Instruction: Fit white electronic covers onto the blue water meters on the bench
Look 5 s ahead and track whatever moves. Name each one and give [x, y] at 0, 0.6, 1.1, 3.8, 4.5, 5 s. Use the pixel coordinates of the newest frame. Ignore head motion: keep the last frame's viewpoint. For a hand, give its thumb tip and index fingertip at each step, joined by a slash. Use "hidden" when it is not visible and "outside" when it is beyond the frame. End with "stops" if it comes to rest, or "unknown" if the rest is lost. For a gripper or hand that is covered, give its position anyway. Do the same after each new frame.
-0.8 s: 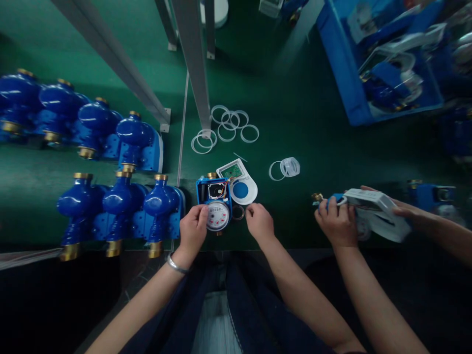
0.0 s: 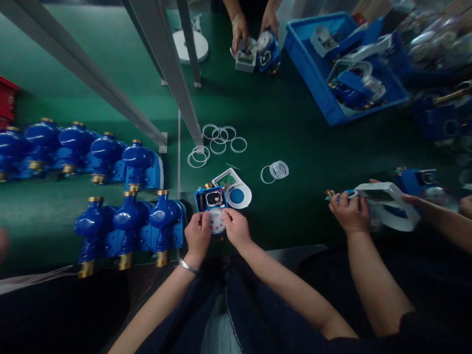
blue water meter: [212, 208] [213, 210] [215, 211] [223, 211] stops
white electronic cover with blue lid: [233, 189] [233, 189] [233, 189] [260, 207] hidden hidden
left hand: [207, 213]/[207, 217] [204, 213]/[207, 219] [213, 209]/[212, 209] [233, 212]/[223, 188] [214, 202]/[219, 201] [221, 204]/[215, 204]

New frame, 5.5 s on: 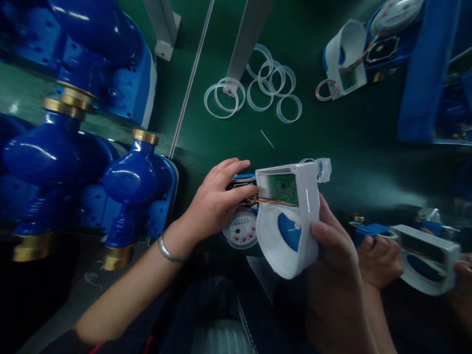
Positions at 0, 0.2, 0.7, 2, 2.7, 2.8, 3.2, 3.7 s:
blue water meter: [240, 211] [243, 213] [238, 212] [241, 210] [242, 210] [239, 213] [234, 209] [231, 203]
white electronic cover with blue lid: hidden [287, 217] [274, 215] [268, 213] [269, 212] [263, 212] [251, 208] [252, 205]
left hand: [240, 194]/[257, 191] [248, 204]/[249, 192] [245, 185]/[242, 188] [243, 181]/[243, 185] [248, 186]/[247, 185] [246, 185]/[246, 185] [239, 186]/[245, 187] [228, 184]/[228, 168]

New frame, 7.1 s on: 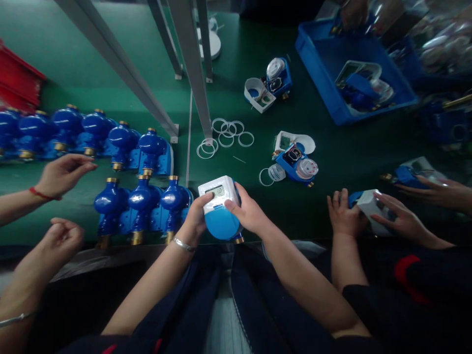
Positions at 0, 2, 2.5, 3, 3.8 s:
blue water meter: [226, 216] [224, 229] [220, 234] [223, 201] [202, 203]
white electronic cover with blue lid: [221, 206] [215, 211] [210, 216] [231, 183] [215, 193]
right hand: [225, 199]/[232, 182] [227, 209]/[207, 211] [221, 212]/[212, 208] [233, 210]/[235, 190] [209, 210]/[210, 205]

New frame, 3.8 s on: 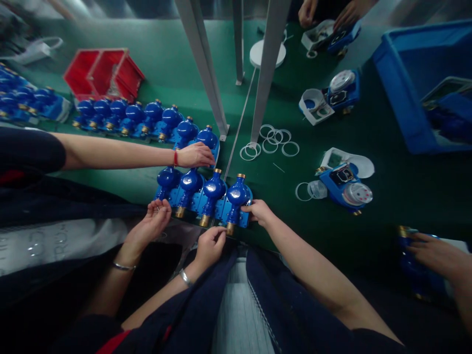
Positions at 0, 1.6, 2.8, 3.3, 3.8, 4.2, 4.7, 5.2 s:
blue water meter: [347, 188] hidden [297, 210] [286, 213] stops
white electronic cover with blue lid: [347, 162] hidden [335, 192] [319, 194] stops
white plastic ring: hidden hidden [308, 160] [304, 162] [308, 189] [289, 222] stops
left hand: [224, 232]/[228, 232] [279, 229]/[288, 227] [283, 200]/[280, 196] [275, 204]/[271, 200] [276, 208]/[273, 207] [287, 215]/[284, 215] stops

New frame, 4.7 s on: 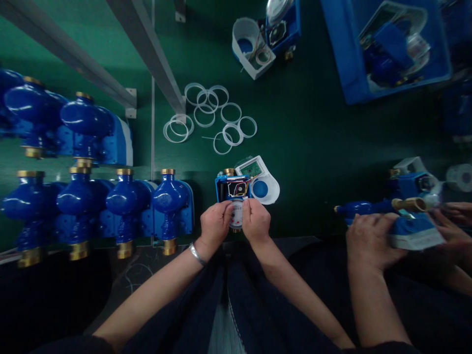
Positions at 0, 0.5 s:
right hand: [247, 201]/[244, 209] [267, 186]/[265, 183]

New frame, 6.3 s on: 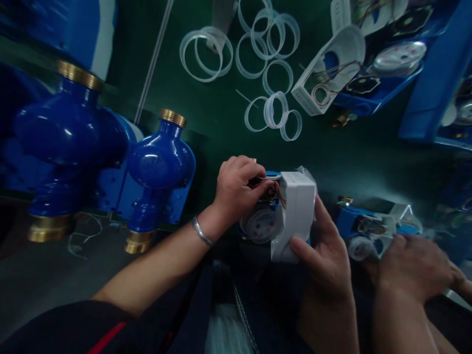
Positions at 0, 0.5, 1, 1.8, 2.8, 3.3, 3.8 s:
white electronic cover with blue lid: hidden hidden hidden hidden [293, 283] [258, 309] hidden
blue water meter: [260, 209] [262, 210] [254, 205] [257, 193] [259, 274] outside [229, 250]
white electronic cover with blue lid: [294, 215] [287, 211] [277, 203] [277, 195] [293, 283] [258, 309] [248, 189]
left hand: [274, 179]/[262, 179] [271, 173]/[262, 182] [264, 182]/[269, 180] [280, 197]/[254, 163] unknown
right hand: [289, 234]/[309, 191] [278, 226]/[301, 187] [267, 218]/[289, 183] [266, 213]/[280, 184] [339, 233]/[314, 198] unknown

